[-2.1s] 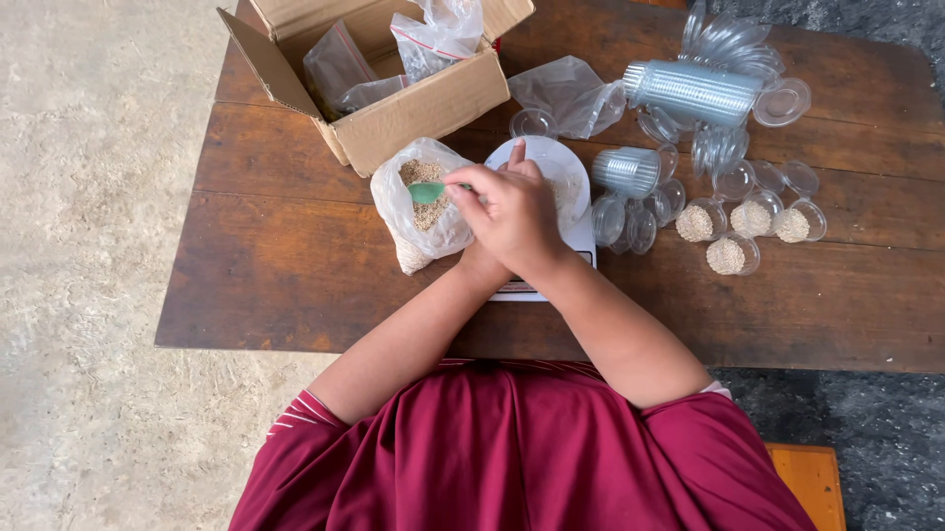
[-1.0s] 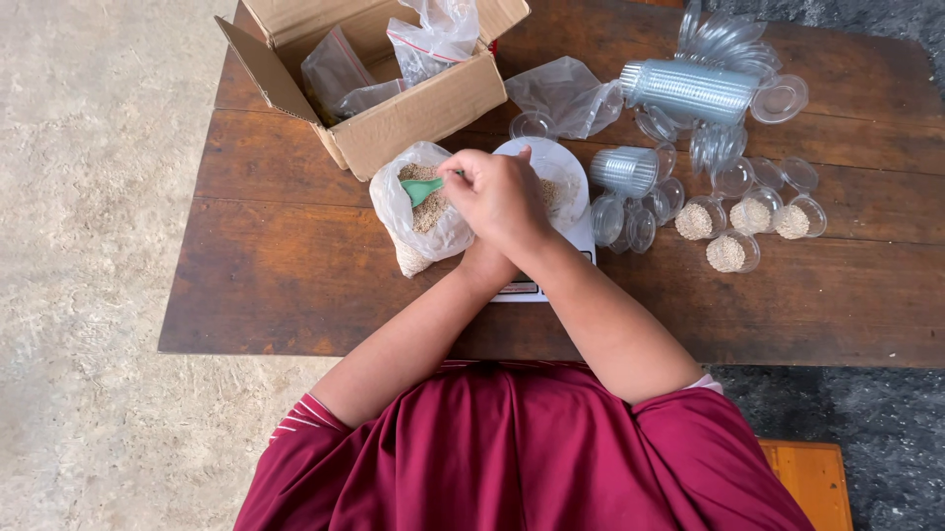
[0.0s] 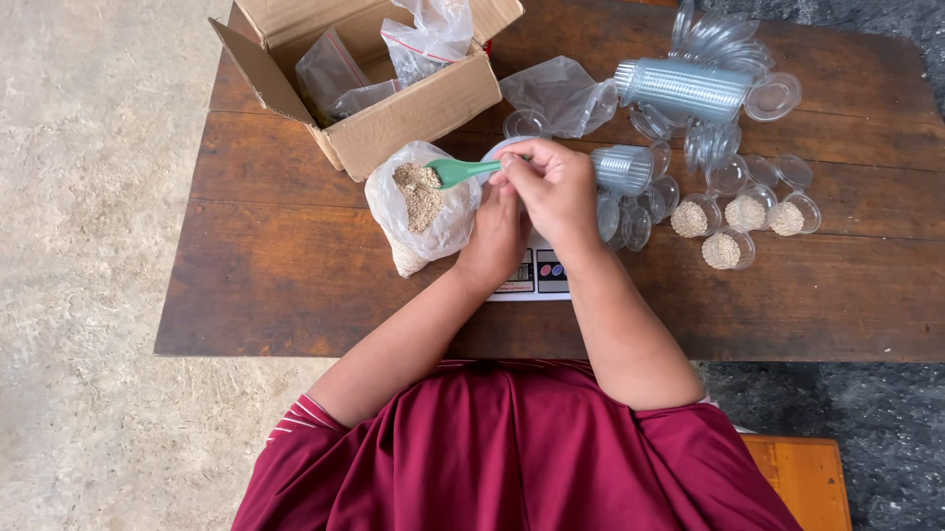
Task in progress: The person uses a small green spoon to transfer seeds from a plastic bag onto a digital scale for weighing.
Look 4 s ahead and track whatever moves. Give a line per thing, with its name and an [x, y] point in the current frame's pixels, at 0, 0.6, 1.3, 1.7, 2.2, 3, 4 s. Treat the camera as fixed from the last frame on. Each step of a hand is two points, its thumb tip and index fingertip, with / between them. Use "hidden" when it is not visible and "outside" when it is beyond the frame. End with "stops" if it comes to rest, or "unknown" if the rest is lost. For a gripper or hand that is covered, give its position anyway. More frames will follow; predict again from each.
small green spoon: [465, 170] [576, 178] [587, 172] [587, 177] [586, 178] [455, 195] [453, 184]
clear plastic bag of seeds: [419, 207] [419, 207] [419, 207] [419, 207] [419, 207] [419, 207] [437, 196]
left hand: [532, 208]/[522, 177] [539, 203]/[516, 148] [539, 204]/[520, 153] [540, 205]/[523, 158] [555, 247]/[565, 209] [383, 225]/[365, 184] [408, 200]/[419, 168]
right hand: [508, 161]/[494, 154] [610, 180]/[598, 173] [623, 193]/[614, 185] [622, 195]/[613, 188] [622, 199]/[614, 190] [487, 196]/[475, 188] [474, 206]/[462, 195]

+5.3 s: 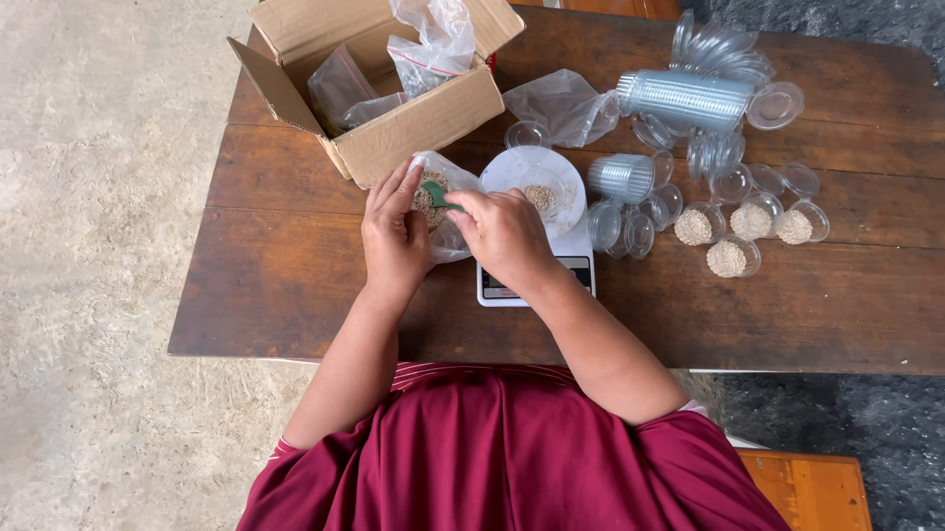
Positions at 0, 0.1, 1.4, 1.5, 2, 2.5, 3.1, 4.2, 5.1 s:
small green spoon: [440, 199] [443, 199] [568, 184] [568, 178] [474, 184] [488, 188] [473, 172] [404, 117] [405, 147]
left hand: [409, 215]/[421, 164] [409, 216]/[421, 165] [406, 206]/[417, 174] [396, 203]/[414, 175] [381, 192]/[375, 178] [393, 206]/[413, 180] [374, 185]/[387, 168] [373, 199]/[376, 154] [369, 191]/[364, 153]
right hand: [452, 213]/[446, 197] [455, 211]/[448, 197] [588, 209]/[580, 197] [589, 207]/[581, 194] [503, 209]/[481, 200] [516, 206]/[501, 194] [526, 168]/[508, 160] [446, 116]/[442, 109] [431, 196]/[416, 172]

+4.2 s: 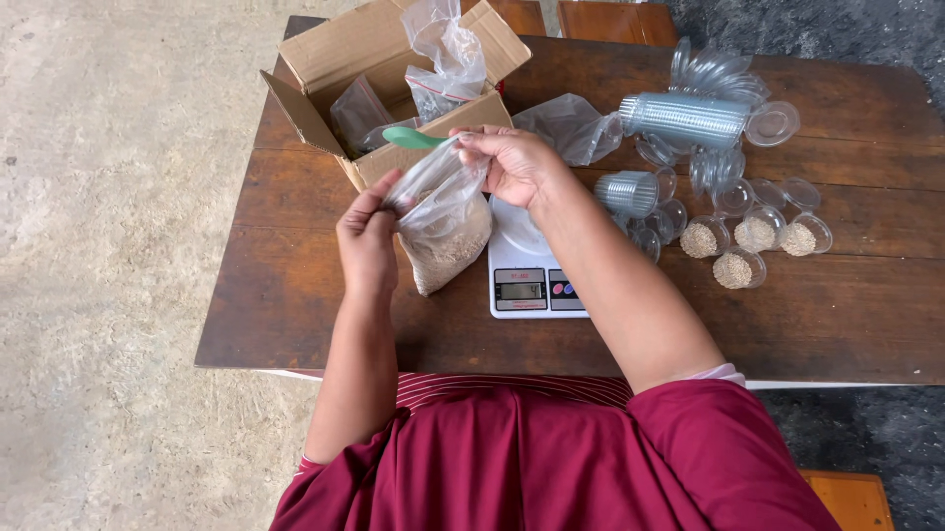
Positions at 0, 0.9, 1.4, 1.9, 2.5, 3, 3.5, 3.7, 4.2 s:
small green spoon: [421, 140] [425, 167] [435, 135] [464, 109] [464, 167] [453, 194] [465, 217] [479, 210] [475, 213]
left hand: [391, 216]/[396, 174] [387, 209]/[383, 174] [405, 213]/[406, 194] [420, 222]/[441, 234] [435, 218]/[429, 233] [421, 223]/[427, 221] [431, 238]/[441, 193] [437, 243]/[451, 200] [444, 250]/[455, 199]
right hand: [460, 139]/[456, 132] [448, 211]/[434, 189] [442, 199]/[439, 157] [472, 157]/[473, 130] [488, 208]/[471, 189] [481, 206]/[468, 197] [494, 227]/[481, 220] [507, 225]/[490, 216] [496, 219]/[487, 212]

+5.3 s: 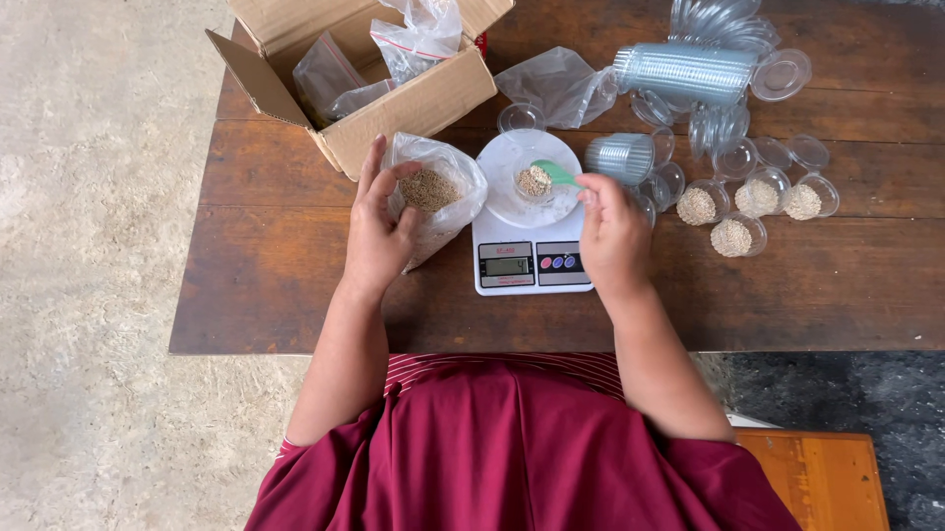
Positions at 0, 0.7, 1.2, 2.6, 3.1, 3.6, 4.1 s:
small green spoon: [561, 176] [478, 175] [439, 203] [568, 167] [560, 174] [566, 165] [457, 178]
right hand: [591, 189]/[577, 179] [520, 186]/[507, 174] [461, 202]/[450, 198] [603, 176]/[593, 167] [591, 189]/[575, 182] [594, 189]/[585, 180] [494, 175]/[481, 171]

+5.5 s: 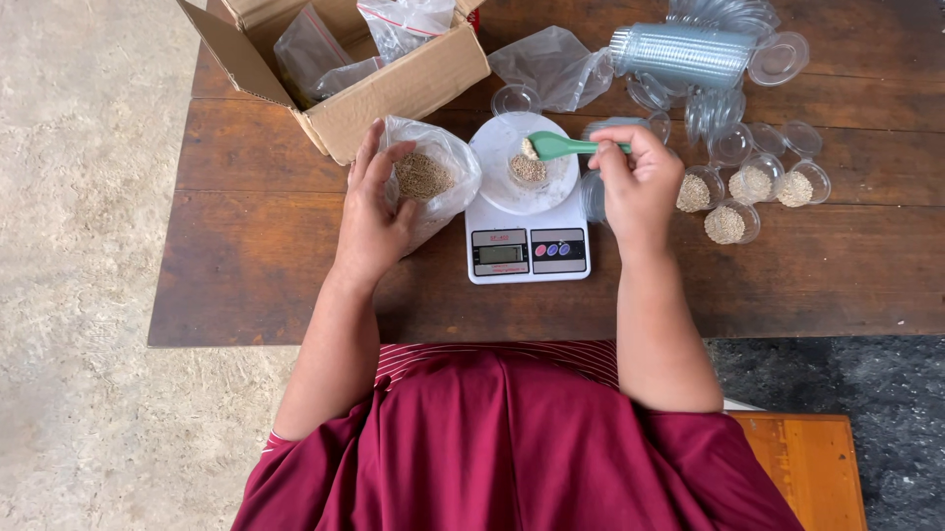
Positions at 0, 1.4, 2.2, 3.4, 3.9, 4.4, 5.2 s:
small green spoon: [565, 146] [439, 175] [451, 168] [559, 150] [473, 147] [437, 175] [442, 174]
right hand: [600, 146]/[586, 137] [464, 166]/[450, 168] [484, 162]/[466, 157] [598, 157]/[586, 148] [510, 157]/[503, 140] [461, 182]/[447, 171] [475, 177]/[463, 164]

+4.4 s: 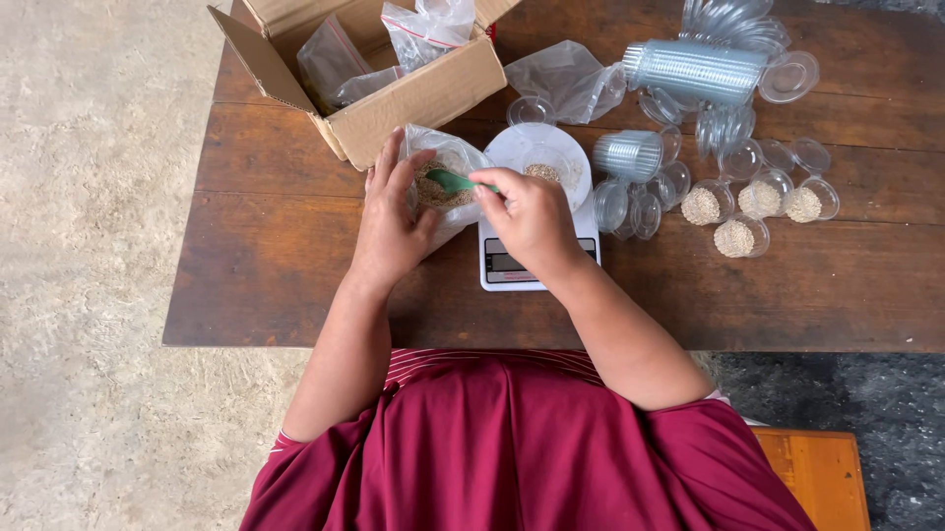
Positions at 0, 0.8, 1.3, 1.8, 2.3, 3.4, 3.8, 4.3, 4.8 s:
small green spoon: [458, 181] [462, 180] [569, 164] [574, 162] [472, 175] [469, 184] [501, 172] [575, 163] [572, 157]
right hand: [481, 188]/[468, 178] [494, 184]/[483, 171] [599, 176]/[594, 160] [601, 188]/[598, 173] [498, 186]/[488, 169] [499, 191]/[486, 178] [538, 183]/[529, 165] [604, 187]/[593, 175] [600, 176]/[598, 160]

